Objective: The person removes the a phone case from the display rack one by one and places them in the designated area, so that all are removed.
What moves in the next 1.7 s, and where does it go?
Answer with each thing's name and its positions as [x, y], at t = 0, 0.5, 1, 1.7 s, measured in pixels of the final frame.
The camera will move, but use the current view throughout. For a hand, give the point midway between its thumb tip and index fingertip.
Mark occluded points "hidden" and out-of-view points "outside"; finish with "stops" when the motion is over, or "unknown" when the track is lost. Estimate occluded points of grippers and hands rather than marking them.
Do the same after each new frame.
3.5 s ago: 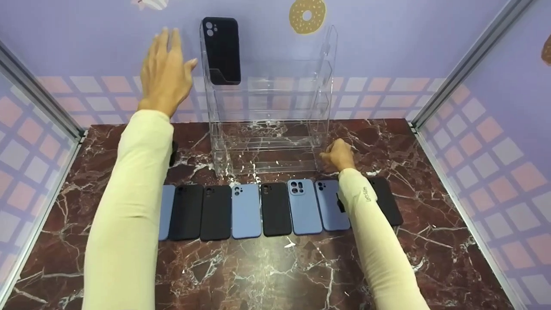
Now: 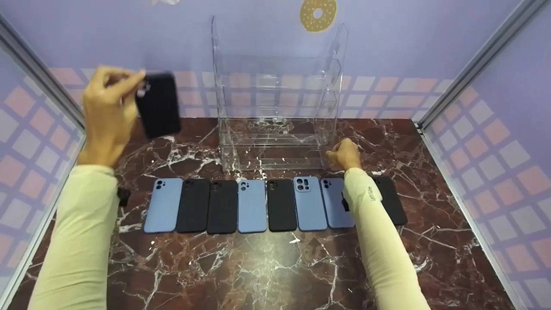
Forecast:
black phone case: [158, 105] [128, 173] [125, 198] [134, 203]
left hand: [139, 75] [118, 139] [119, 165] [131, 171]

